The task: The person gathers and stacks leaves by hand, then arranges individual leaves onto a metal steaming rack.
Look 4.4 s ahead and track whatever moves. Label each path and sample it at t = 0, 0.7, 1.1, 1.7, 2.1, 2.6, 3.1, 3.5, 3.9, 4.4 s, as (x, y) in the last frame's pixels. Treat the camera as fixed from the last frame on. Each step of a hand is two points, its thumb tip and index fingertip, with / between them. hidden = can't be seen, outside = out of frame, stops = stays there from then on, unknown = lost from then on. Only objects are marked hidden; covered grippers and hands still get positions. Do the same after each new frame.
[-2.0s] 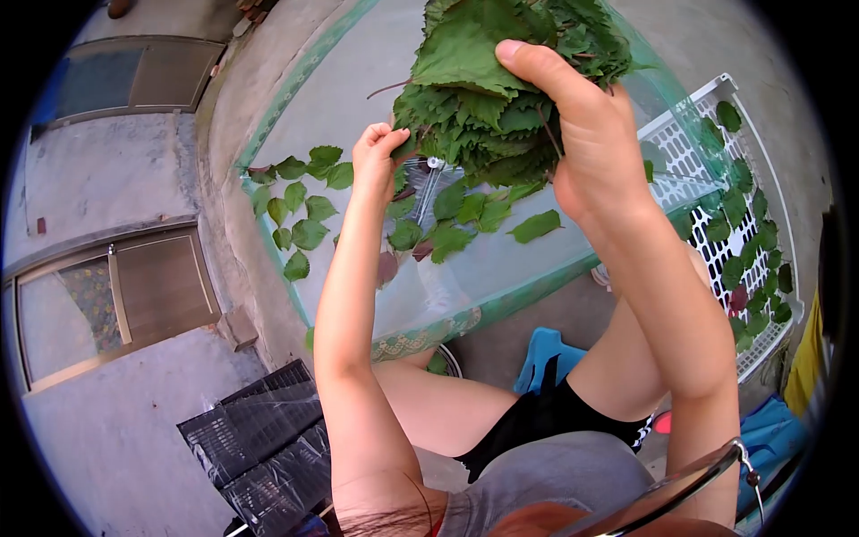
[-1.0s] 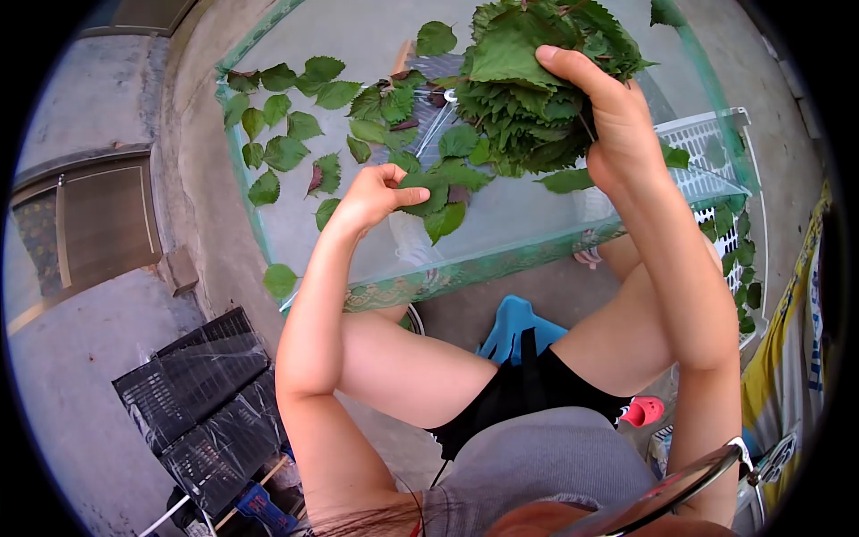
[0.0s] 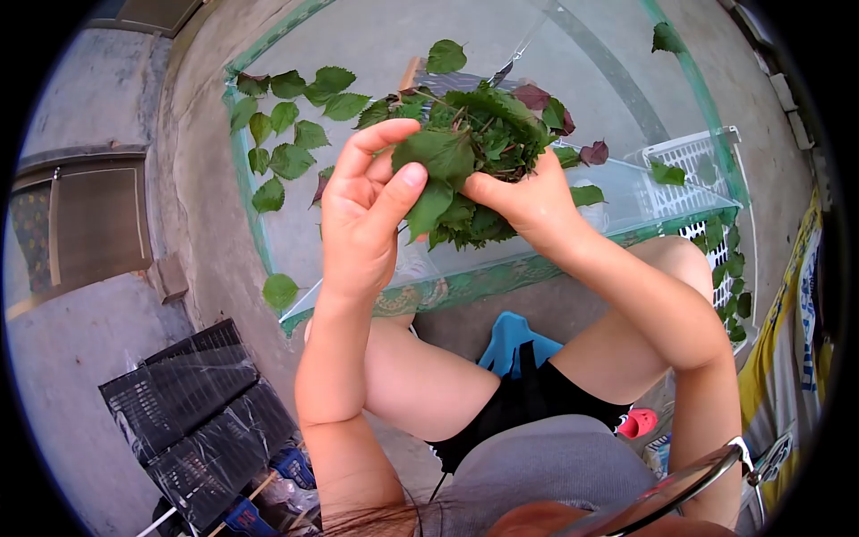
stack of green leaves: (483, 154) (495, 147) (496, 154) (524, 127) (535, 128) (530, 133) (486, 157) stops
broad green leaf: (435, 164) (473, 183) (461, 172) (499, 104) (516, 99) (500, 126) hidden hidden hidden hidden
green leaf with purple underside: hidden hidden hidden hidden (451, 209) (390, 159) (465, 163) (467, 163) (472, 185) (464, 180)
left hand: (415, 172)/(402, 117) (451, 176)/(437, 165) (460, 176)/(427, 160) (441, 195)/(425, 185) (436, 235)/(428, 224) (379, 177)/(371, 166) (446, 195)/(465, 177) (453, 198)/(466, 179) (477, 208)/(474, 195) (484, 214)/(485, 202)
right hand: (465, 180)/(466, 134) (473, 164)/(472, 135) (486, 156)/(476, 139) (533, 98)/(518, 95) (553, 89)/(535, 90) (533, 112)/(519, 106) (490, 153)/(478, 137) (497, 128)/(482, 127) (497, 158)/(477, 146) (496, 170)/(478, 158)

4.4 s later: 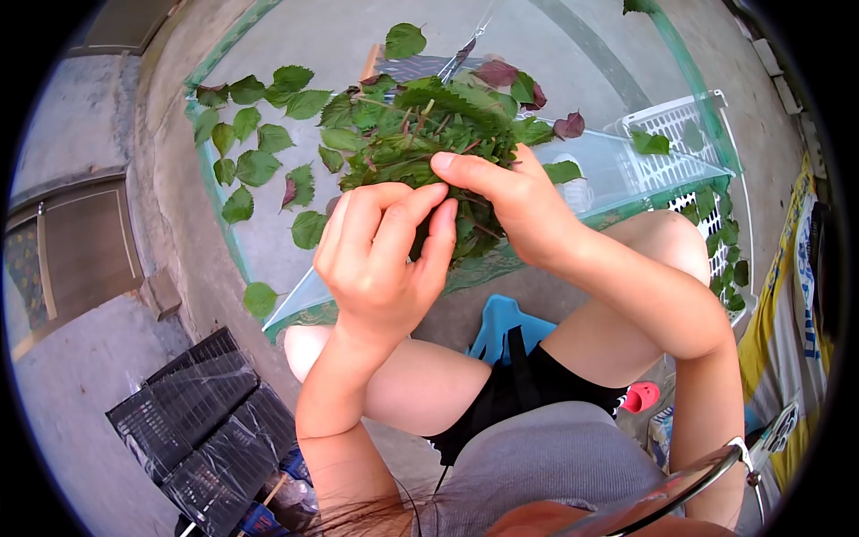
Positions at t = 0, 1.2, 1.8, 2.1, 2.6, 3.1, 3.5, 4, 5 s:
stack of green leaves: (432, 150) (442, 153) (473, 141) (481, 138) (467, 148) (452, 158) (433, 171) (446, 82) (459, 69)
broad green leaf: hidden hidden hidden hidden hidden hidden (417, 243) (402, 117) (425, 105)
green leaf with purple underside: (409, 175) (421, 179) (442, 156) (445, 153) (436, 169) (432, 192) (389, 200) hidden hidden
left hand: (438, 208)/(435, 196) (475, 296)/(457, 292) (500, 280)/(522, 262) (492, 277)/(517, 263) (520, 300)/(497, 306) (426, 231)/(416, 199) (365, 220)/(359, 202) (349, 132)/(346, 118) (507, 93)/(511, 65)
right hand: (443, 159)/(424, 148) (464, 130)/(442, 125) (491, 115)/(469, 110) (495, 110)/(470, 109) (482, 124)/(460, 119) (458, 149)/(436, 128) (430, 211)/(409, 149) (441, 100)/(453, 52) (460, 95)/(482, 66)

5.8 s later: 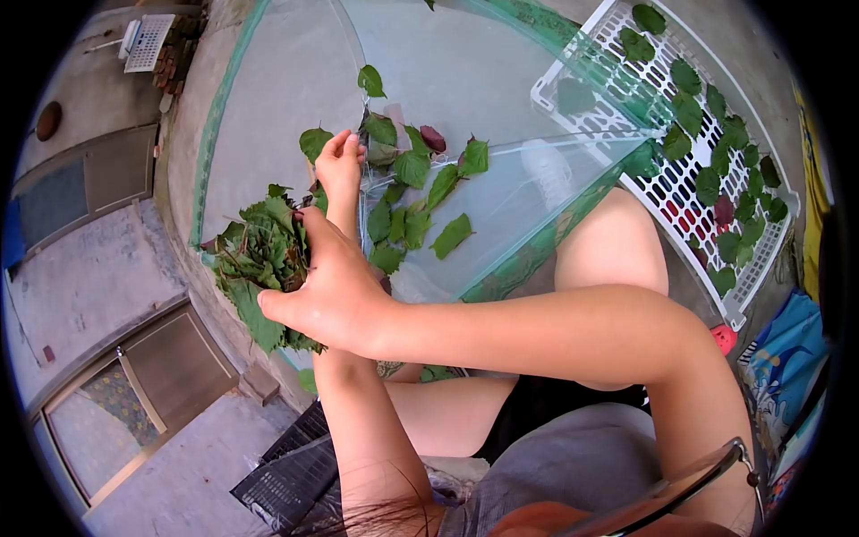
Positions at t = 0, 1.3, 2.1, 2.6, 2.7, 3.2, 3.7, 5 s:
stack of green leaves: (266, 266) (266, 274) (269, 271) (271, 240) (267, 219) (302, 220) (300, 233) (306, 246)
broad green leaf: (255, 311) (265, 321) (268, 321) (242, 278) (233, 246) (271, 199) hidden hidden
small round green and purple leaf: hidden hidden hidden hidden hidden (373, 285) (372, 287) (357, 318)
left hand: (354, 135)/(349, 132) (360, 168)/(358, 174) (401, 165)/(402, 161) (370, 229)/(366, 221) (365, 255)/(362, 247) (370, 287)/(365, 261) (379, 290)/(376, 269) (357, 328)/(359, 307)
right hand: (271, 288)/(289, 233) (279, 300)/(295, 250) (280, 296)/(299, 245) (263, 255)/(278, 208) (254, 232)/(279, 183) (273, 165)/(272, 164) (269, 180)/(267, 179) (267, 194)/(269, 190)

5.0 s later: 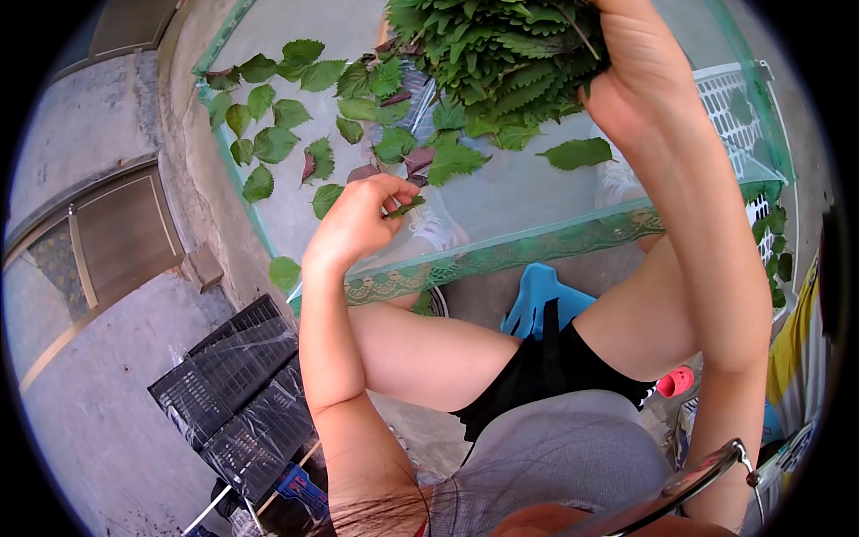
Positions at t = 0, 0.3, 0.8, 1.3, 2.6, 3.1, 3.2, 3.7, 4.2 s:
stack of green leaves: (499, 51) (492, 52) (479, 51) (503, 30) (493, 40) (496, 52) (491, 57) (436, 108) (434, 119)
small round green and purple leaf: (405, 205) (360, 198) (390, 218) stops
large serrated dark green leaf: hidden hidden hidden hidden (419, 152) (401, 190) (399, 196) (385, 165) (415, 165)
left hand: (397, 219)/(410, 194) (353, 205)/(357, 188) (416, 135)/(409, 125) (442, 120)/(439, 100) (397, 168)/(407, 156) (383, 194)/(355, 206) (385, 201)/(347, 216) (376, 223)/(344, 210) (385, 182)/(368, 170)
right hand: outside outside outside outside outside outside outside (430, 121)/(420, 89) (434, 146)/(420, 98)

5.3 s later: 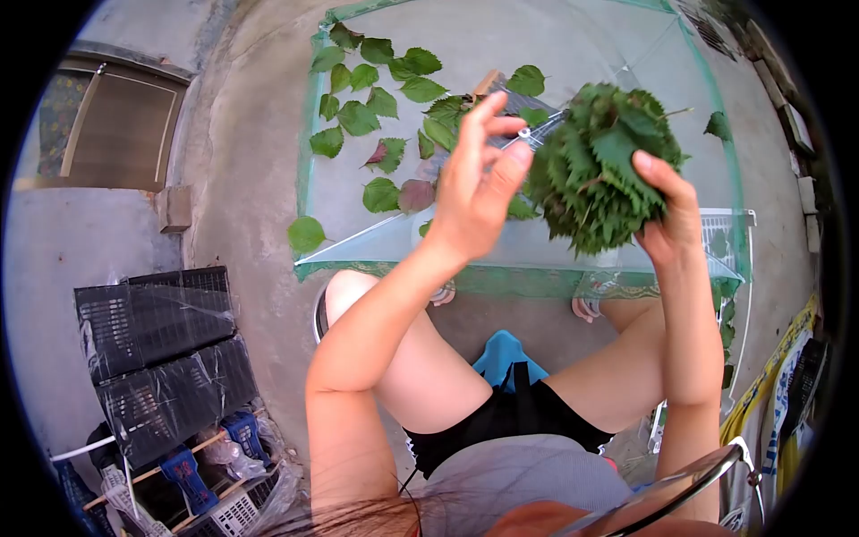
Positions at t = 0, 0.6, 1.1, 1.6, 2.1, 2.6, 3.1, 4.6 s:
stack of green leaves: (604, 168) (691, 143) (711, 145) (724, 148) (735, 165) (716, 164) (728, 168) (722, 162)
left hand: (519, 147)/(498, 101) (482, 153)/(479, 143) (493, 178)/(487, 160) (499, 126)/(503, 113) (505, 108)/(507, 96) (502, 157)/(504, 144) (531, 126)/(528, 117) (468, 104)/(464, 96)
right hand: (640, 157)/(615, 147) (731, 138)/(714, 123) (750, 149)/(738, 131) (758, 147)/(745, 132) (771, 158)/(754, 136) (761, 152)/(743, 130) (772, 162)/(757, 140) (767, 157)/(752, 133)

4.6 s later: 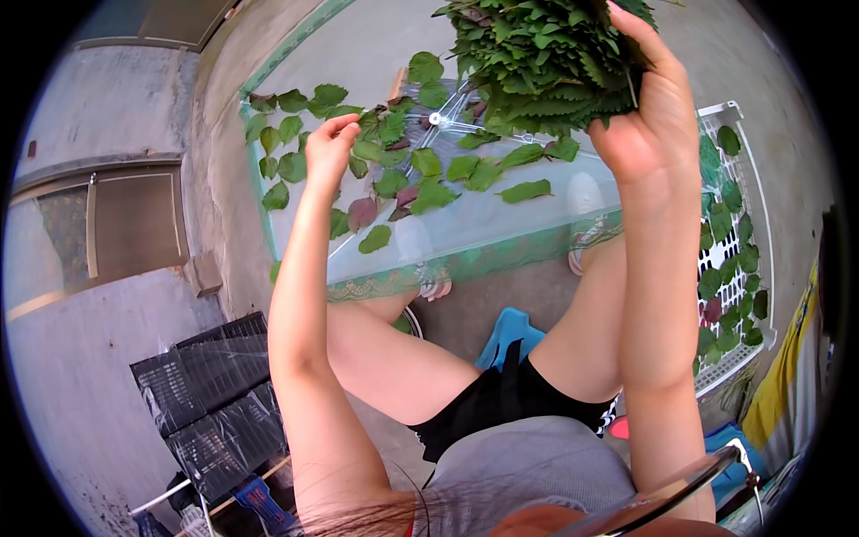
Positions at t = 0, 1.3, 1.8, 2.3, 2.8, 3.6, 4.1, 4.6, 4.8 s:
stack of green leaves: (548, 56) (494, 102) (506, 106) (497, 114) (514, 109) (508, 122) (512, 125) stops
left hand: (354, 126)/(354, 118) (384, 366)/(380, 367) (375, 346)/(372, 349) (373, 338)/(370, 338) (376, 317)/(374, 317) (383, 309)/(378, 310) (355, 318)/(352, 321) (347, 314)/(346, 317) (345, 327)/(346, 326)
right hand: (613, 3)/outside (531, 92)/(497, 70) (542, 104)/(519, 78) (523, 110)/(505, 87) (549, 110)/(528, 82) (532, 119)/(518, 95) (546, 122)/(521, 98) (539, 121)/(524, 99) (543, 117)/(531, 97)

